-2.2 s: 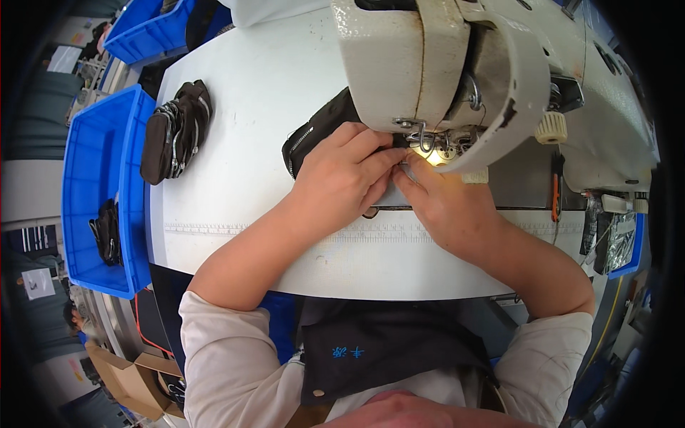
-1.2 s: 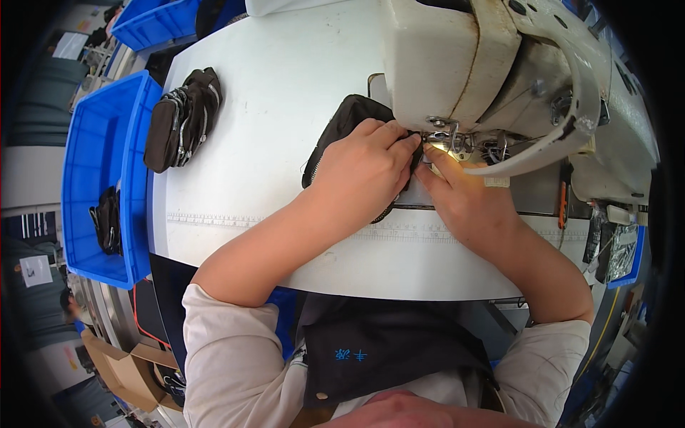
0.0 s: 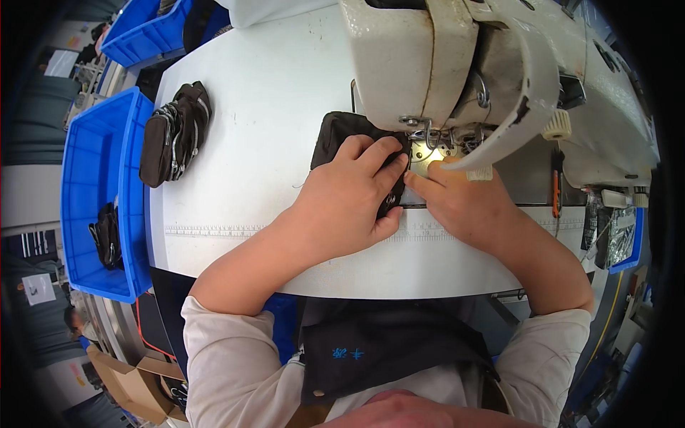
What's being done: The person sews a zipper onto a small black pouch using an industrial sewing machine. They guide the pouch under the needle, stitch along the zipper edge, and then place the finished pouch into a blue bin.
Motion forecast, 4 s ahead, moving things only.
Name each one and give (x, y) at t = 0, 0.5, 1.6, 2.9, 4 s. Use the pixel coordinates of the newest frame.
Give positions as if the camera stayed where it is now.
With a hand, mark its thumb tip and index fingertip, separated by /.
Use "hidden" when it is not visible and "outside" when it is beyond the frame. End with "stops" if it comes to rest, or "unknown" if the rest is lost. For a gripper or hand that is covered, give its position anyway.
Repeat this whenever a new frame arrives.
left hand: (390, 208)/(396, 160) (392, 213)/(400, 154) (392, 182)/(398, 152) (374, 189)/(388, 173) (376, 211)/(397, 193)
right hand: (433, 196)/(416, 180) (436, 192)/(417, 171) (427, 218)/(413, 196) (414, 222)/(404, 199) (420, 238)/(409, 216)

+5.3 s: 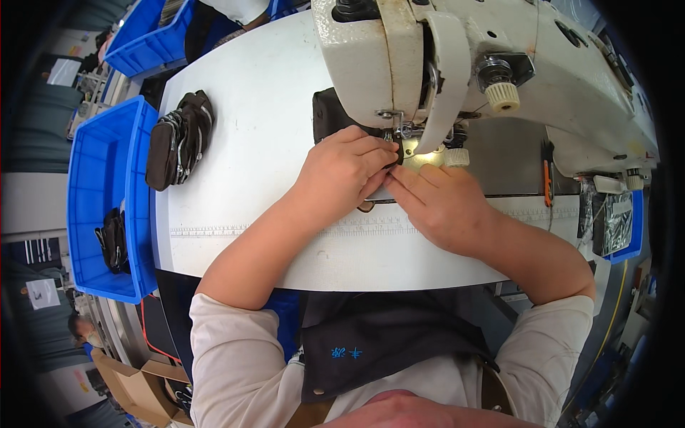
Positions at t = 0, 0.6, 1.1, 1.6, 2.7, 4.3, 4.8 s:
left hand: (380, 173)/(393, 157) (376, 179)/(393, 161) (373, 169)/(391, 151) (373, 167)/(389, 153) (374, 165)/(390, 146) (364, 173)/(372, 156) (384, 165)/(383, 152)

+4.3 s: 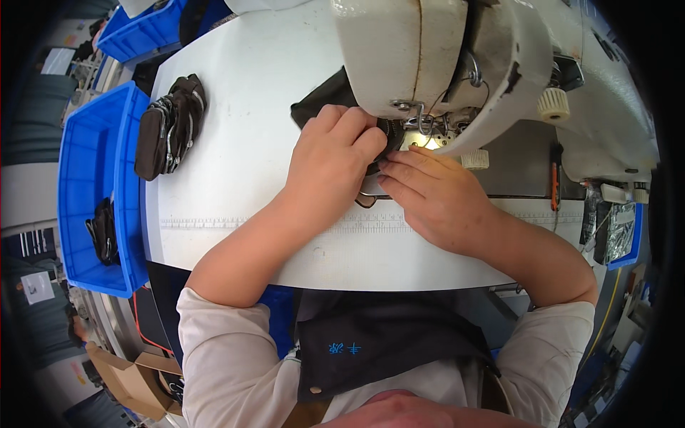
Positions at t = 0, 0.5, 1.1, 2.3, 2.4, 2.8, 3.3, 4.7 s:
small black zipper pouch: (347, 118) (347, 125) (346, 126) (346, 140) (345, 143) (346, 144) (349, 143) (350, 133)
left hand: (365, 165)/(375, 147) (387, 157)/(387, 142) (376, 164)/(394, 150) (378, 171)/(392, 157) (377, 174)/(392, 160) (378, 177)/(393, 163) (382, 175)/(395, 163) (390, 154)/(397, 144)
right hand: (407, 201)/(387, 180) (406, 203)/(390, 183) (402, 205)/(389, 185) (407, 215)/(395, 192) (409, 215)/(397, 192) (410, 218)/(398, 194) (416, 213)/(406, 194) (420, 193)/(413, 174)

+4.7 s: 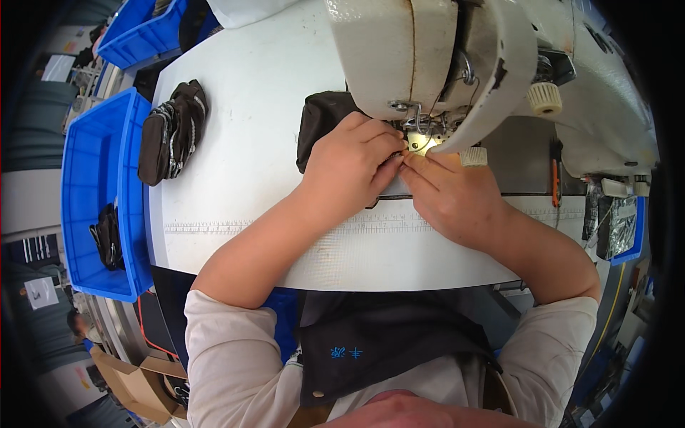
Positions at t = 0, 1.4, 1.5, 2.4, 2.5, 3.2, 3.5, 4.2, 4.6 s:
left hand: (391, 155)/(397, 145) (363, 151)/(378, 144) (368, 159)/(374, 149) (351, 150)/(366, 142) (357, 157)/(364, 150) (376, 151)/(375, 146) (377, 154)/(382, 145) (383, 175)/(394, 164) (386, 177)/(397, 164)
right hand: (421, 193)/(414, 174) (413, 201)/(396, 181) (412, 202)/(394, 183) (408, 201)/(396, 184) (407, 200)/(396, 185) (407, 202)/(393, 183) (409, 207)/(396, 185) (418, 212)/(403, 192) (416, 214)/(408, 195)

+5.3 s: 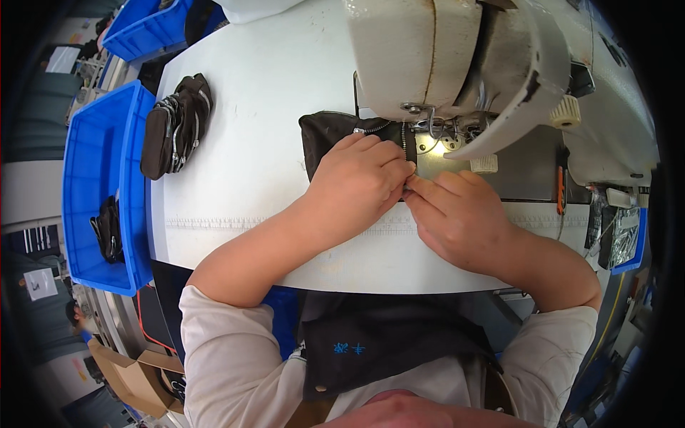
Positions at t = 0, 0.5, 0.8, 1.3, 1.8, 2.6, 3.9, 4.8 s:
small black zipper pouch: (356, 151) (353, 136) (352, 135) (351, 137) (350, 142) (348, 143) (349, 156) (348, 157)
left hand: (399, 183)/(405, 171) (398, 162)/(405, 148) (394, 168)/(403, 151) (390, 168)/(399, 154) (398, 163)/(403, 147) (390, 161)/(399, 145) (394, 166)/(401, 143) (392, 152)/(405, 137)
right hand: (424, 218)/(417, 200) (427, 193)/(411, 176) (423, 198)/(411, 179) (425, 203)/(409, 180) (428, 194)/(416, 174) (426, 195)/(416, 169) (427, 190)/(417, 165) (424, 196)/(414, 173)

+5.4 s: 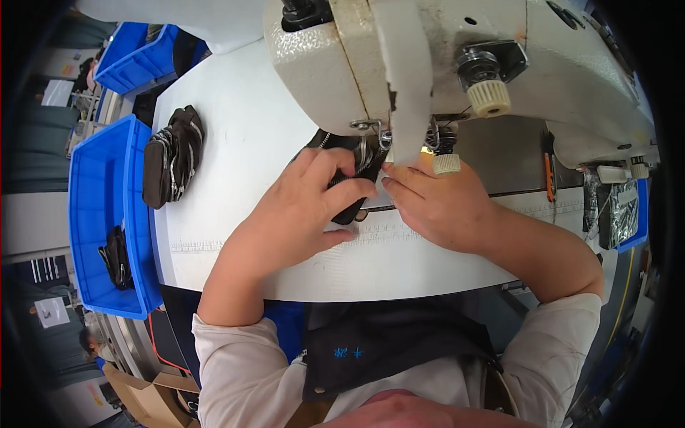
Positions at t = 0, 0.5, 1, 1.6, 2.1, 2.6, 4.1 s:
small black zipper pouch: (342, 174) (352, 179) (354, 183) (354, 179) (355, 167) (352, 151) (302, 168)
left hand: (343, 235)/(368, 193) (358, 215)/(364, 204) (380, 199)/(386, 175) (383, 191)/(387, 164) (379, 190)/(386, 160) (379, 177)/(380, 148) (290, 161)/(275, 149)
right hand: (409, 203)/(394, 183) (407, 205)/(393, 190) (406, 218)/(406, 213) (410, 213)/(405, 200) (415, 213)/(402, 193) (411, 195)/(396, 172) (402, 173)/(394, 161)

